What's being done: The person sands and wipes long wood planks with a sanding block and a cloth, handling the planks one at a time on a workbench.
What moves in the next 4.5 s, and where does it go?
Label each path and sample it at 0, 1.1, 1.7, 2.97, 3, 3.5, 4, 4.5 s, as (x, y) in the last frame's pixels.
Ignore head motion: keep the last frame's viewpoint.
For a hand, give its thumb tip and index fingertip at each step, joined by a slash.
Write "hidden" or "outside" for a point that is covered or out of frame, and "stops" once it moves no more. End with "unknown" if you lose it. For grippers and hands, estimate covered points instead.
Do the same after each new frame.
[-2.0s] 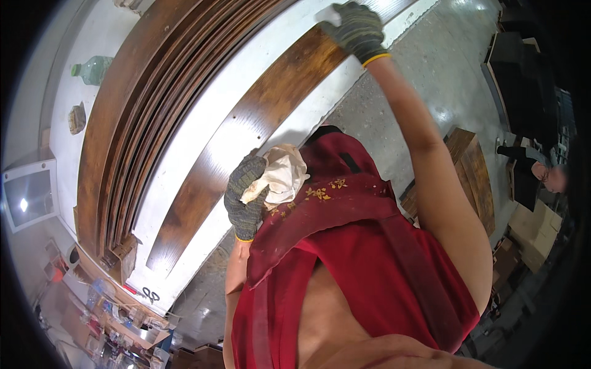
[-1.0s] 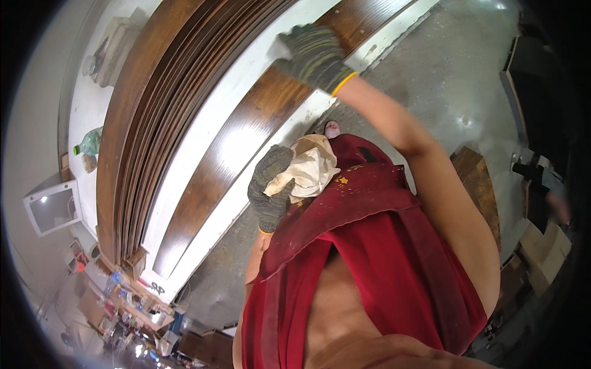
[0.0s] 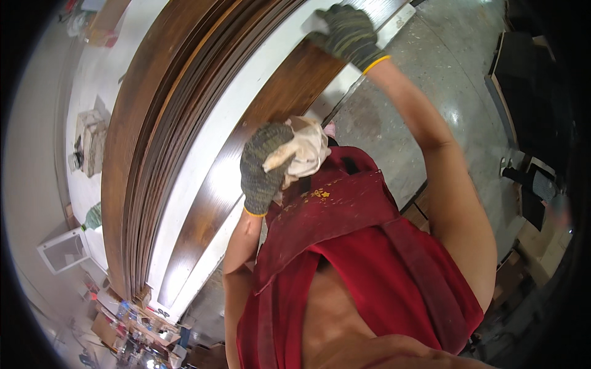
white sanding block: (315, 25) hidden hidden (395, 25) (398, 22) (369, 47) (333, 82) (344, 68)
stained cream cloth: (303, 149) (363, 67) (362, 67) (327, 128) (326, 129) (311, 152) (292, 171) (260, 208)
left hand: (288, 153)/(286, 135) (355, 54)/(357, 39) (355, 53)/(356, 41) (306, 115)/(294, 111) (305, 116)/(294, 112) (291, 145)/(283, 141) (265, 167)/(262, 161) (236, 214)/(222, 204)
right hand: (313, 33)/(320, 10) outside outside (394, 36)/(402, 14) (395, 33)/(404, 12) outside (338, 100)/(341, 67) (340, 77)/(348, 52)

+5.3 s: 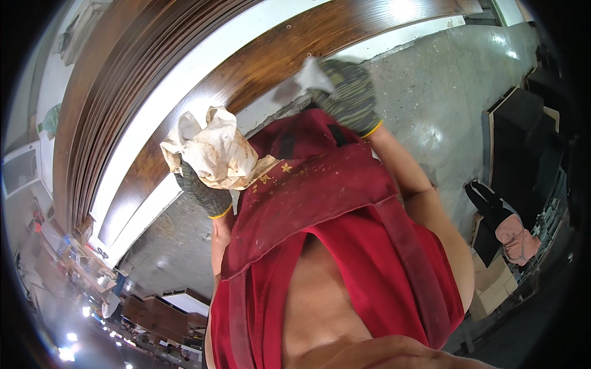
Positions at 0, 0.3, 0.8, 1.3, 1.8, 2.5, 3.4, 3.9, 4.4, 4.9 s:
white sanding block: (313, 75) (315, 71) (241, 127) (248, 112) (220, 133) (180, 155) (173, 166) (175, 157) (136, 193) (144, 186)
stained cream cloth: (214, 151) (196, 171) (187, 191) (193, 194) (198, 216) (207, 212) (202, 215) (197, 214) (202, 209) (200, 207)
left hand: (214, 161)/(187, 152) (201, 180)/(172, 177) (190, 195)/(166, 196) (184, 207)/(172, 201) (193, 229)/(183, 228) (197, 229)/(193, 220) (195, 230)/(191, 220) (188, 229)/(184, 219) (196, 223)/(193, 215) (195, 221)/(192, 212)
right hand: (316, 92)/(322, 65) (312, 89)/(320, 61) (252, 141)/(245, 110) (254, 126)/(244, 98) (230, 145)/(212, 124) (188, 161)/(173, 148) (182, 170)/(166, 159) (184, 161)/(166, 148) (145, 192)/(128, 187) (152, 187)/(135, 179)

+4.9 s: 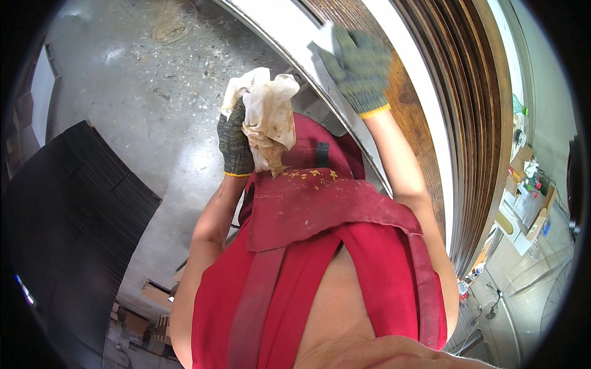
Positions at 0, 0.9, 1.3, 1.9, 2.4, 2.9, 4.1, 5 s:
white sanding block: (324, 39) (364, 110) (438, 131) (430, 132) (429, 128) (427, 127) (422, 108) (426, 121)
stained cream cloth: (265, 113) (245, 102) (382, 118) (288, 17) outside (327, 28) outside (392, 148)
left hand: (239, 104)/(245, 93) (219, 93)/(224, 77) (380, 127)/(392, 117) (279, 22)/(289, 8) outside (327, 21)/(346, 10) outside (406, 152)/(416, 95)
right hand: (321, 53)/(340, 29) (355, 118)/(377, 101) (432, 134)/(441, 132) (426, 133)/(437, 133) (424, 130)/(435, 130) (423, 130)/(434, 129) (416, 111)/(429, 113) (417, 135)/(436, 124)

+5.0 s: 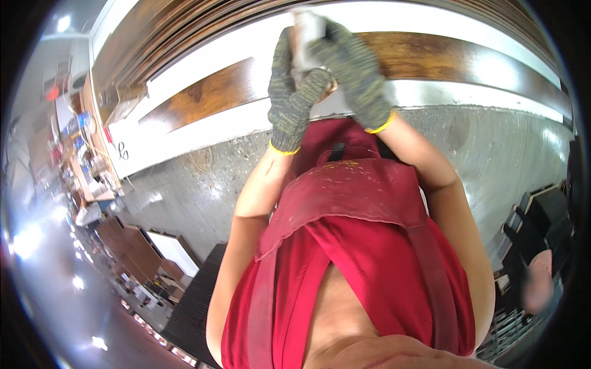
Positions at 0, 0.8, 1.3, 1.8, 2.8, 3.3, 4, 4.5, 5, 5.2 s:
white sanding block: (307, 37) (222, 60) (223, 44) (230, 39) (253, 33) (277, 33) (349, 23) (452, 26) (455, 29) (461, 33)
stained cream cloth: (323, 83) (397, 63) (278, 61) (447, 81) (513, 73) (469, 49) (475, 48) (520, 66) hidden hidden
left hand: (327, 73)/(287, 35) (239, 72)/(217, 60) (236, 54)/(225, 43) (249, 50)/(237, 38) (271, 44)/(257, 30) (293, 49)/(273, 30) (364, 45)/(350, 20) (458, 47)/(444, 21) (461, 51)/(450, 26) (469, 56)/(455, 29)
right hand: (315, 53)/(315, 24) (397, 39)/(399, 28) (253, 90)/(255, 65) (444, 56)/(444, 46) (511, 58)/(510, 53) (463, 40)/(465, 39) (459, 46)/(465, 31) (512, 60)/(517, 51) unknown

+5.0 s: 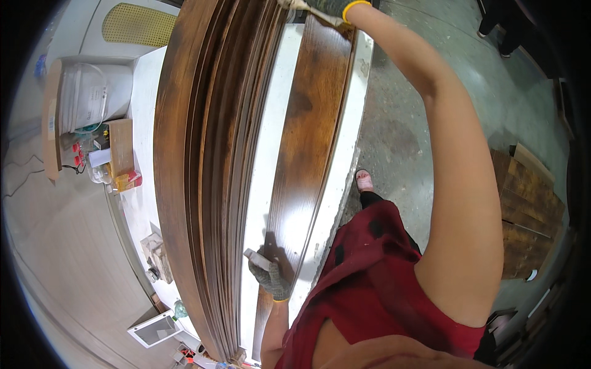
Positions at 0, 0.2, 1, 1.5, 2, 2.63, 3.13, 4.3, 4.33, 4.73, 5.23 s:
white sanding block: (258, 259) (259, 262) (256, 262) (257, 261) (255, 257) (254, 242) (252, 272) (250, 269) (248, 271) (246, 280) (249, 286)
stained cream cloth: (309, 8) (341, 1) (315, 20) (302, 116) (289, 212) (299, 188) hidden (298, 263) (295, 261) (292, 225) (357, 22)
left hand: (275, 262)/(257, 253) (278, 263)/(259, 255) (270, 263)/(265, 253) (274, 263)/(259, 252) (272, 262)/(253, 248) (271, 250)/(252, 239) (267, 279)/(252, 266) (264, 277)/(250, 262) (263, 279)/(249, 263) (257, 284)/(249, 272) (264, 288)/(243, 281)
right hand: (300, 1)/(301, 1) outside (330, 20)/(323, 16) outside (299, 231)/(283, 219) (292, 239)/(287, 229) (327, 90)/(335, 76) (297, 297)/(288, 292) (295, 301)/(288, 297) (287, 253)/(265, 247) (345, 2)/outside

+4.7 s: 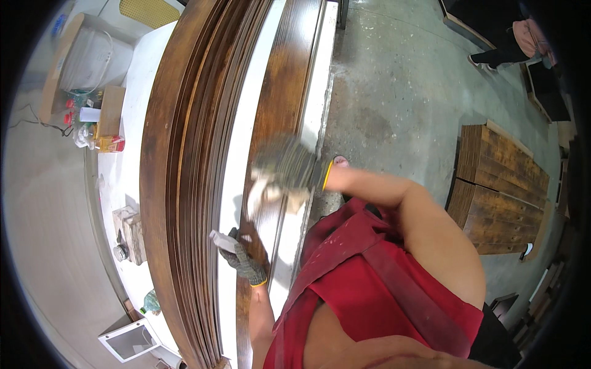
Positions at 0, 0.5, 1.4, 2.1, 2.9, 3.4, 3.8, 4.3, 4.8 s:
white sanding block: (223, 242) (227, 249) (231, 249) (231, 243) (231, 245) (229, 235) (227, 234) (217, 240) (242, 127)
stained cream cloth: (272, 192) (329, 17) (273, 77) (280, 92) (330, 86) (360, 85) stops
left hand: (236, 244)/(226, 234) (244, 249)/(221, 246) (246, 248)/(224, 246) (246, 243)/(230, 239) (247, 244)/(226, 241) (246, 237)/(231, 231) (244, 236)/(228, 231) (230, 240)/(216, 234) (254, 137)/(235, 123)
right hand: (270, 196)/(247, 170) outside (277, 58)/(262, 49) (270, 80)/(269, 68) outside (308, 59)/(298, 48) (300, 67)/(291, 54) (280, 178)/(267, 165) (400, 166)/(402, 160)

